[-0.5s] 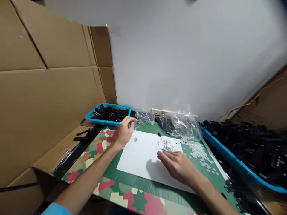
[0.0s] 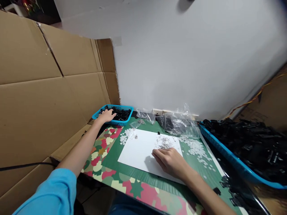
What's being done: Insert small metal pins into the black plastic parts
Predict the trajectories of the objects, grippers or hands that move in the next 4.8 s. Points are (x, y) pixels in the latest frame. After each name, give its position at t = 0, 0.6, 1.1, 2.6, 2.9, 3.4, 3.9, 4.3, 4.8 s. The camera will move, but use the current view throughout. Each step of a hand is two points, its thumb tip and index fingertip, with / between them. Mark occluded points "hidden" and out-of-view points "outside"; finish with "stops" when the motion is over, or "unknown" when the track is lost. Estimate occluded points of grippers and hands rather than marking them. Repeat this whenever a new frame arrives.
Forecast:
handful of black plastic parts: hidden hidden hidden (121, 105) (142, 148) (140, 153) (139, 159) stops
left hand: (117, 113)/(113, 111) (119, 113)/(116, 113) (123, 114)/(118, 111) (127, 101)/(127, 102) (151, 139)/(153, 139) (150, 145)/(152, 141) (149, 140)/(152, 137) (147, 135)/(148, 132) (143, 130)/(143, 125)
right hand: (156, 154)/(158, 159) (156, 151)/(159, 156) (162, 147)/(165, 153) (170, 138)/(170, 143) (172, 134)/(169, 140) (158, 142)/(157, 141) (156, 142)/(155, 141) (157, 143)/(155, 144) (156, 145)/(155, 145)

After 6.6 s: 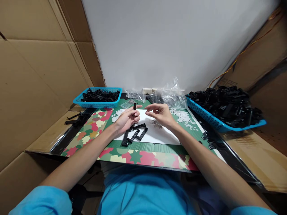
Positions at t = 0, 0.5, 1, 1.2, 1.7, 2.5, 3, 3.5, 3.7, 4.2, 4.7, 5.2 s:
long black plastic part: (135, 110) (135, 112) (137, 114) (137, 114) (137, 115) (142, 118) (140, 118) (140, 117) (140, 117) (140, 117) (140, 118) (136, 122)
left hand: (138, 110)/(140, 107) (141, 110)/(141, 113) (143, 113)/(143, 115) (143, 112)/(143, 117) (143, 113)/(141, 118) (147, 118)/(148, 119) (147, 119)/(148, 121) (144, 118)/(144, 120) (143, 119)/(145, 121) (144, 119)/(144, 117) (147, 120)/(146, 123) (134, 105)/(137, 122)
right hand: (146, 113)/(145, 110) (143, 116)/(144, 116) (141, 116)/(142, 117) (141, 117)/(142, 116) (144, 117)/(141, 117) (146, 112)/(146, 113) (143, 114)/(145, 116) (144, 112)/(143, 115) (144, 112)/(144, 115) (147, 112)/(147, 114) (146, 116)/(145, 118) (142, 119)/(142, 121)

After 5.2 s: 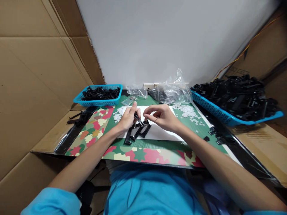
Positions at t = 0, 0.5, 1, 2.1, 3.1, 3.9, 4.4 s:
long black plastic part: (139, 119) (140, 121) (140, 123) (139, 123) (138, 117) (145, 113) (144, 114)
left hand: (135, 101)/(139, 119) (139, 103)/(143, 121) (140, 104)/(144, 117) (138, 104)/(142, 117) (132, 98)/(136, 112) (143, 115)/(142, 112) (143, 117)/(140, 115)
right hand: (144, 116)/(144, 117) (142, 118)/(141, 118) (140, 118)/(140, 118) (140, 118)/(140, 119) (139, 118)/(140, 117) (150, 107)/(145, 105) (139, 97)/(143, 108)

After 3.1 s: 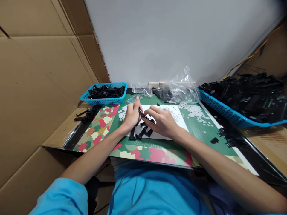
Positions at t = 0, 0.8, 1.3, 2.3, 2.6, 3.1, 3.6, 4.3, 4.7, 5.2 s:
long black plastic part: (144, 116) (150, 112) (149, 112) (148, 112) (149, 112) (148, 112) (148, 112) (133, 97) stops
left hand: (139, 97)/(142, 110) (148, 114)/(148, 111) (148, 115)/(145, 114) (149, 114)/(146, 115) (149, 114)/(146, 115) (150, 113)/(146, 115) (148, 112)/(146, 111) (133, 96)/(129, 96) (133, 98)/(130, 97) (134, 99)/(131, 98)
right hand: (145, 117)/(146, 116) (156, 106)/(151, 104) (145, 96)/(149, 106) (145, 101)/(146, 107) (145, 100)/(147, 108) (145, 101)/(147, 109) (151, 95)/(150, 102) (138, 107)/(137, 108) (138, 110)/(138, 111) (139, 111)/(137, 111)

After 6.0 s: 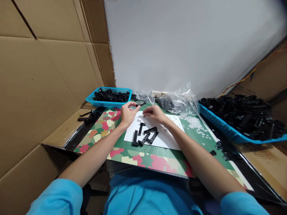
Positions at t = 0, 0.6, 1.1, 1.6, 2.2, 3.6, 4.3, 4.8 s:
long black plastic part: (140, 105) (142, 106) (143, 108) (144, 110) (145, 111) (148, 116) stops
left hand: (140, 106)/(137, 105) (142, 107)/(138, 106) (143, 109)/(140, 107) (145, 111)/(142, 109) (144, 113)/(143, 110) (148, 119)/(148, 117) stops
right hand: (145, 115)/(144, 115) (150, 116)/(147, 118) (148, 121)/(148, 121) (148, 117)/(151, 119) (150, 117)/(148, 119) (154, 114)/(153, 114) stops

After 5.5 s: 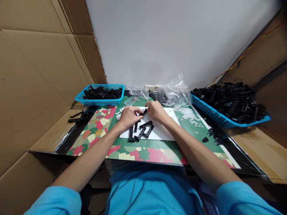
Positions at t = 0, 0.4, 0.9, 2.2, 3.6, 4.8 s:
long black plastic part: (144, 112) (144, 112) (143, 110) (143, 113) (143, 113) (133, 100)
left hand: (143, 116)/(143, 114) (143, 114)/(144, 113) (142, 112)/(145, 110) (143, 118)/(146, 117) (144, 117)/(144, 116) (135, 101)/(133, 100)
right hand: (151, 108)/(146, 107) (151, 104)/(147, 104) (151, 97)/(151, 104) (150, 104)/(148, 105) (146, 103)/(147, 106) (148, 98)/(146, 101)

